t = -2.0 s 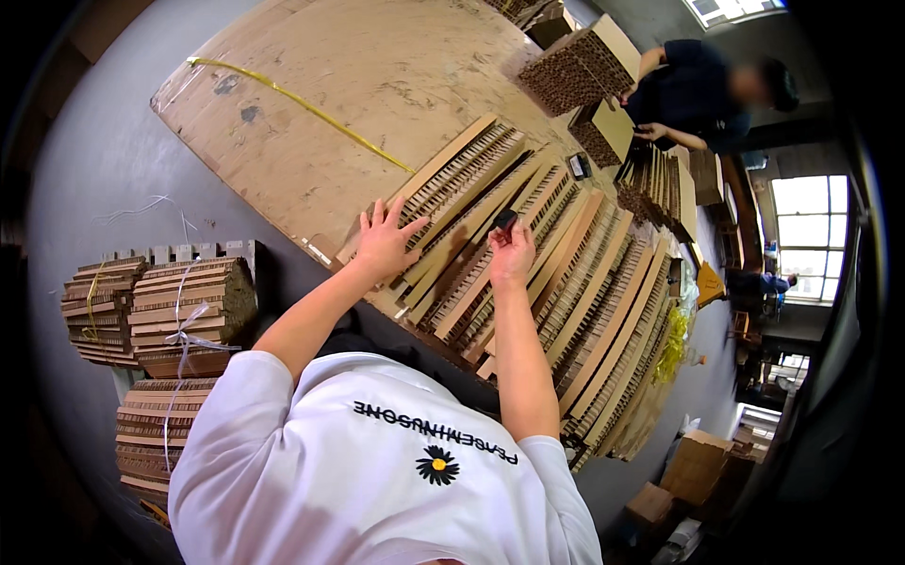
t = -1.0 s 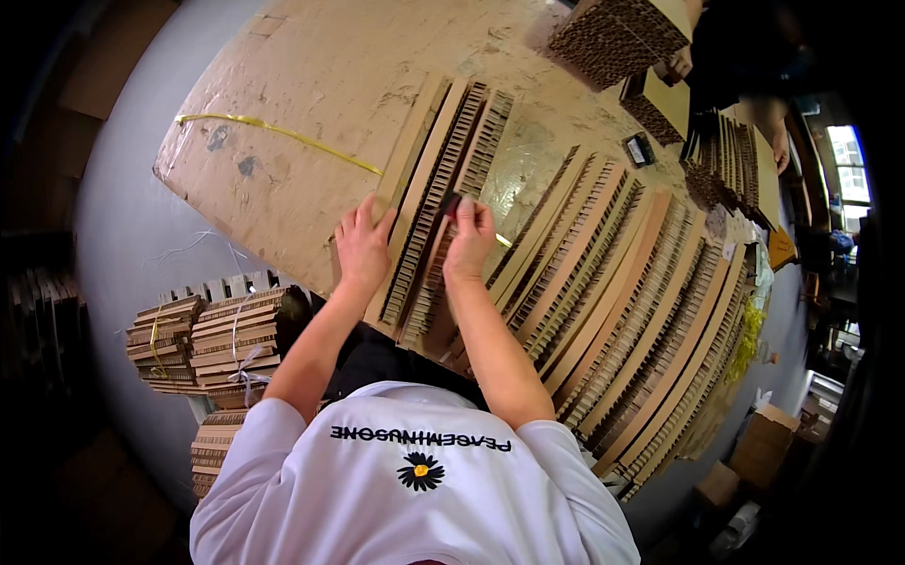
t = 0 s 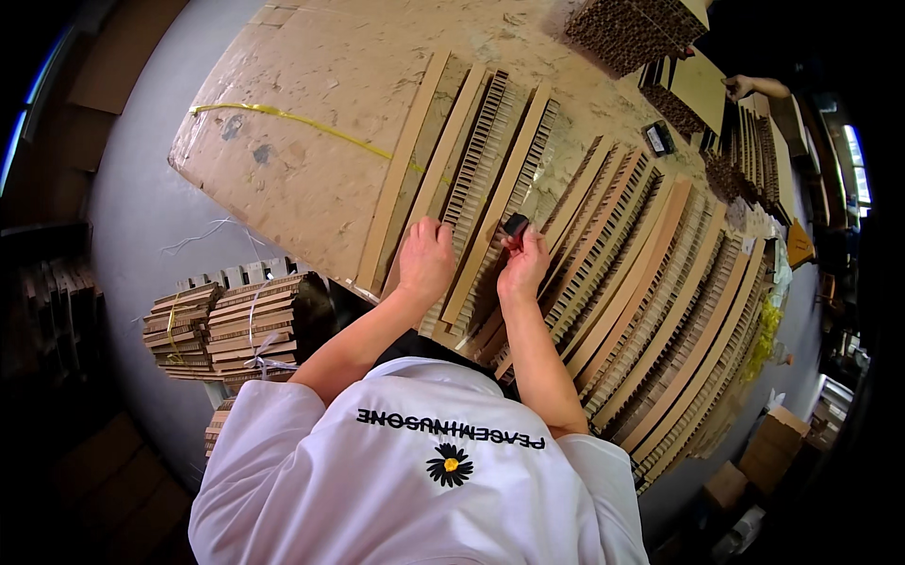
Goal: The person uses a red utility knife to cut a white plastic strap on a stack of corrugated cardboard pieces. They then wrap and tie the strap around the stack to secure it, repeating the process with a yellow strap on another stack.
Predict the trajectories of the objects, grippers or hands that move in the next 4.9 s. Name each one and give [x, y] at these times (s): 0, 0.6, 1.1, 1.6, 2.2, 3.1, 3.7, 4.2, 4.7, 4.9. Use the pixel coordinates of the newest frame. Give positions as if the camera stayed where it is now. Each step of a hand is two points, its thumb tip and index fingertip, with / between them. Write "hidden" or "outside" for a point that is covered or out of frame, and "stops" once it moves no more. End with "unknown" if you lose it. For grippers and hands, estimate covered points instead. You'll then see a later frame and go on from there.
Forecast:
red and black hand stamp: [515, 227] [517, 232] [522, 237] [530, 240] [523, 235] [499, 199] [580, 231] [519, 205] [486, 183] [613, 149]
bunch of honeycomb cardboard strips: [467, 191] [466, 196] [465, 194] [463, 191] [468, 190] [465, 187] [440, 193] [437, 197] [444, 188] [463, 178]
long honeycomb cardboard strip: [400, 165] [400, 165] [400, 165] [400, 165] [400, 165] [404, 158] [400, 169] [400, 169] [397, 164] [418, 151]
long honeycomb cardboard strip: hidden hidden hidden hidden [561, 224] [561, 224] [546, 240] [490, 220] [469, 209] [491, 196]
left hand: [445, 248]/[444, 222] [455, 243]/[451, 225] [468, 273]/[455, 258] [472, 276]/[469, 256] [469, 275]/[466, 258] [408, 169]/[388, 153] [517, 284]/[511, 273] [458, 263]/[449, 248] [418, 201]/[385, 169] [430, 212]/[396, 174]
right hand: [537, 224]/[526, 235] [537, 229]/[524, 239] [541, 238]/[529, 240] [547, 242]/[534, 247] [540, 236]/[528, 242] [517, 196]/[505, 205] [599, 232]/[587, 241] [538, 203]/[529, 216] [513, 174]/[507, 184] [622, 144]/[620, 149]

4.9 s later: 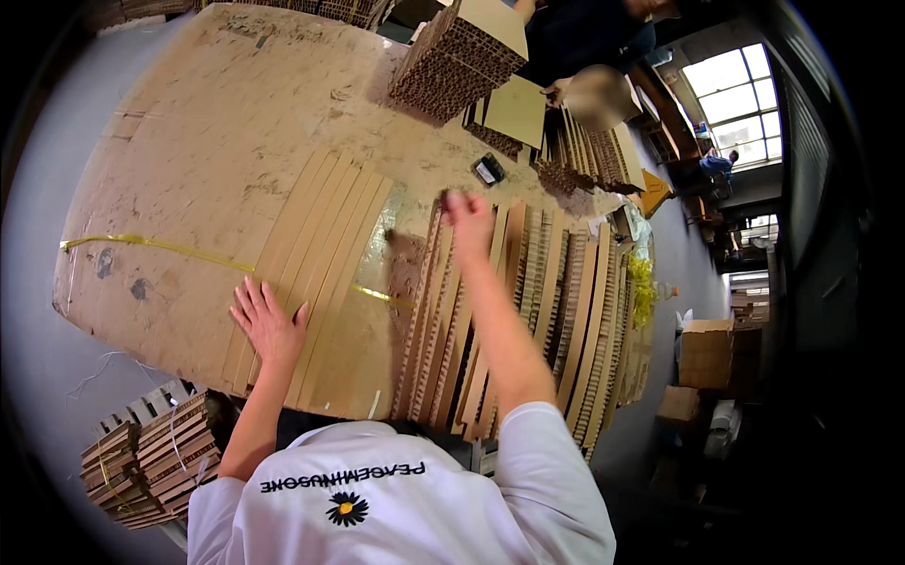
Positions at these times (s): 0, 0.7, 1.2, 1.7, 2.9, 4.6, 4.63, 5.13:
red and black hand stamp: [447, 202] [487, 171] [511, 158] [370, 141] [306, 181] [288, 223] stops
bunch of honeycomb cardboard strips: [320, 268] [322, 254] [322, 254] [305, 276] [298, 289] [310, 283] stops
long honeycomb cardboard strip: [274, 254] [279, 244] [279, 244] [267, 260] [262, 275] [272, 269] stops
long honeycomb cardboard strip: [349, 280] [351, 264] [351, 264] [336, 292] [327, 300] [328, 289] stops
left hand: [300, 308]/[261, 282] [291, 322]/[257, 287] [298, 319]/[262, 287] [244, 364]/[209, 353] [277, 277]/[257, 257] [284, 285]/[259, 262] [284, 285]/[259, 262] [266, 273]/[258, 265]
right hand: [455, 195]/[453, 199] [491, 170]/[494, 169] [515, 155]/[516, 153] [381, 130]/[371, 130] [311, 169]/[306, 166] [296, 223]/[283, 219] [296, 223]/[283, 220] [300, 213]/[287, 210]

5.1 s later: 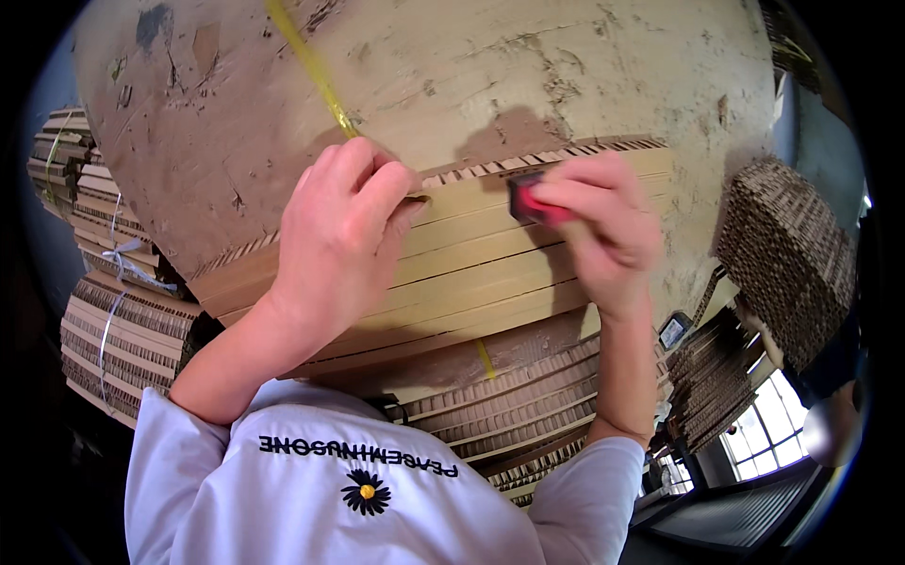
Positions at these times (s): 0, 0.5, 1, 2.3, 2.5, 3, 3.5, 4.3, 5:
red and black hand stamp: [534, 199] [555, 227] [544, 221] [540, 245] [539, 244] [569, 268] [547, 264] [558, 286] [548, 279]
long honeycomb cardboard strip: [427, 202] [426, 203] [423, 204] [266, 136] stops
left hand: [401, 204]/[404, 188] [400, 201]/[398, 190] [399, 197]/[398, 188] [377, 248]/[374, 227] [373, 282]/[379, 227] [375, 274]/[377, 224] [371, 275]/[377, 221] [404, 342]/[437, 293] unknown
right hand: [564, 210]/[563, 193] [557, 237]/[557, 222] [561, 228]/[550, 214] [553, 254]/[545, 243] [554, 251]/[545, 239] [577, 277]/[580, 268] [560, 270]/[553, 264] [562, 294]/[565, 286] [554, 283]/[552, 280]

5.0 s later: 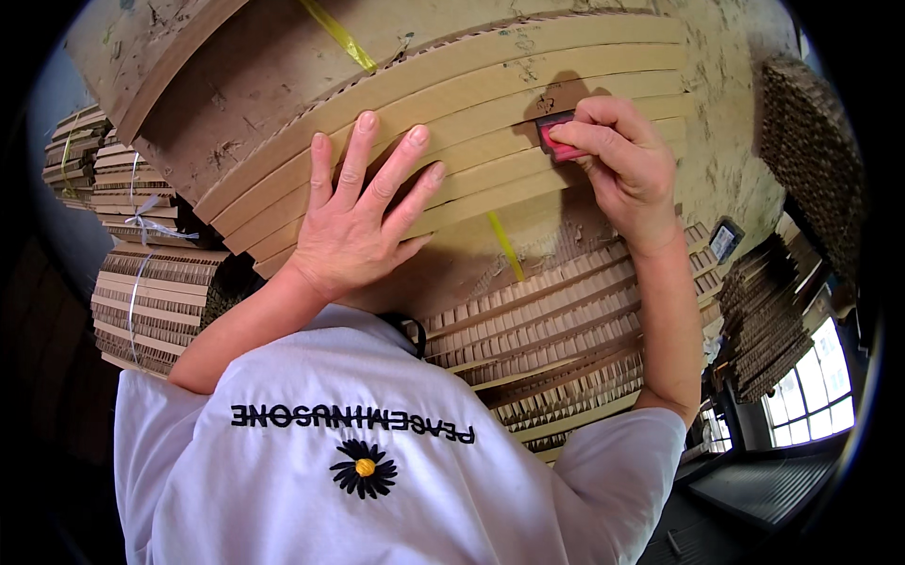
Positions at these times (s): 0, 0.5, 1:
red and black hand stamp: [561, 137] [649, 140] [571, 164]
right hand: [572, 146]/[563, 133] [635, 149]/[642, 131] [582, 175]/[575, 163]

